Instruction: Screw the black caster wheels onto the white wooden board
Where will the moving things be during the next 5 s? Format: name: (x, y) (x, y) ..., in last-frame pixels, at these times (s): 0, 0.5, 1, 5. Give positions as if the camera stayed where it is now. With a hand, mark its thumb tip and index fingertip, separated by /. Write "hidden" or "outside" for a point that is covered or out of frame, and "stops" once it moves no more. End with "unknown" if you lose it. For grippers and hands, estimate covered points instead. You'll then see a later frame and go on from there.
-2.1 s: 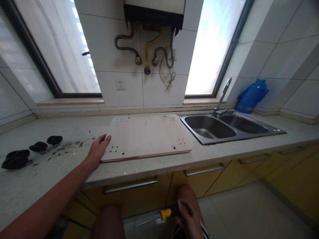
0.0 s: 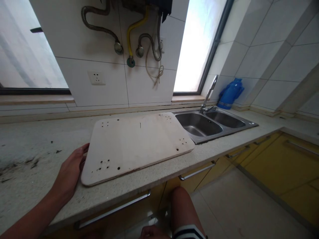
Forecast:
white wooden board: (138, 143) (140, 141) (139, 144) (127, 149)
yellow and black screwdriver: hidden (137, 155) (136, 130) (187, 138)
left hand: (84, 148)/(91, 144) (83, 147)/(93, 144) (83, 147)/(93, 144) outside
right hand: (134, 238)/outside (141, 163)/(140, 155) (139, 137)/(135, 129) (187, 142)/(190, 137)

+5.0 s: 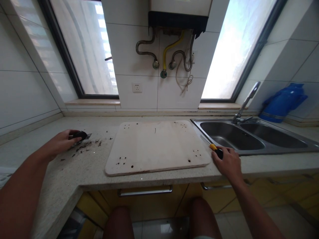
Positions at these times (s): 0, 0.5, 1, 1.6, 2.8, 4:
black caster wheel: (79, 136) (119, 122) (124, 123) stops
left hand: (84, 134)/(80, 133) (122, 123)/(119, 118) (124, 124)/(123, 117) (122, 124)/(124, 117) (123, 124)/(126, 117) (123, 124)/(127, 119)
right hand: (214, 151)/(217, 147) (214, 151)/(217, 147) (213, 142)/(214, 139) (130, 122)/(127, 122) stops

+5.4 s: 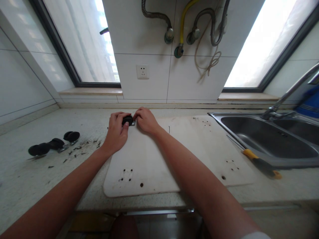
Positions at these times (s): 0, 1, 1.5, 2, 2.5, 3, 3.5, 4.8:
left hand: (127, 123)/(130, 115) (127, 123)/(130, 115) (127, 123)/(130, 115) (127, 123)/(130, 115) (127, 123)/(130, 115) (129, 125)/(131, 115) (132, 125)/(132, 115) (111, 131)/(110, 133)

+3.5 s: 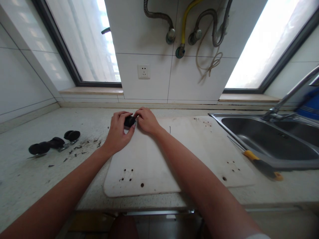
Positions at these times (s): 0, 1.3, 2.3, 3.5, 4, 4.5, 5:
yellow and black screwdriver: (251, 156) (251, 156) (251, 156) (258, 156) (255, 157) outside (271, 196)
small dark screw: hidden hidden (112, 130) (121, 106) (131, 109) (137, 119) (142, 137)
left hand: (133, 125)/(133, 114) (112, 131)/(110, 133) (112, 130)/(110, 131) (119, 107)/(121, 106) (131, 111)/(130, 109) (139, 123)/(133, 118) (148, 144)/(140, 133)
right hand: (140, 117)/(133, 119) (142, 115)/(134, 116) (141, 116)/(135, 117) (249, 152)/(246, 149) (267, 167)/(265, 162) unknown

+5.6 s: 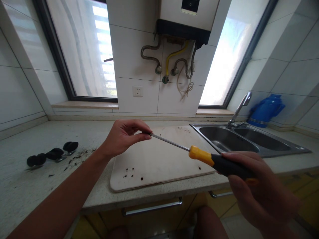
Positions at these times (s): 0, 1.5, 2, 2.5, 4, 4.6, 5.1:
yellow and black screwdriver: (201, 155) (136, 107) (135, 111) (133, 113) (133, 115) stops
small dark screw: (151, 134) (132, 126) (133, 131) stops
left hand: (155, 138)/(151, 132) (130, 133)/(127, 122) stops
right hand: (224, 173)/(225, 155) (129, 93)/(137, 97) (125, 98)/(135, 101) (124, 100)/(133, 102) (129, 101)/(127, 105) (129, 102)/(125, 105) (126, 102)/(126, 102)

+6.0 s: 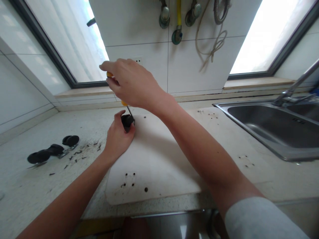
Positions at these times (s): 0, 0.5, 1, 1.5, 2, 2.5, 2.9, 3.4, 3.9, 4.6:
yellow and black screwdriver: (123, 101) (122, 94) (118, 73) (112, 80) (113, 83) (108, 79) (99, 78) (98, 78) (101, 77) (128, 89)
small dark screw: hidden hidden (113, 139) (113, 139) (112, 136) (109, 110) (108, 109) (106, 107) (95, 102) (137, 112)
left hand: (131, 124)/(124, 111) (132, 125)/(125, 112) (95, 140)/(93, 140) (110, 137)/(111, 138) (113, 135)/(113, 136) (108, 114)/(109, 109) (108, 108)/(106, 106) (107, 107)/(105, 104) (99, 101)/(94, 100) (134, 119)/(129, 109)
right hand: (113, 77)/(108, 83) (105, 67)/(104, 69) (101, 29)/(89, 24) (81, 41)/(78, 30) (81, 46)/(77, 40) (73, 33)/(83, 36) (62, 37)/(75, 42) (67, 42)/(76, 46) (73, 16)/(96, 32) (98, 36)/(107, 50)

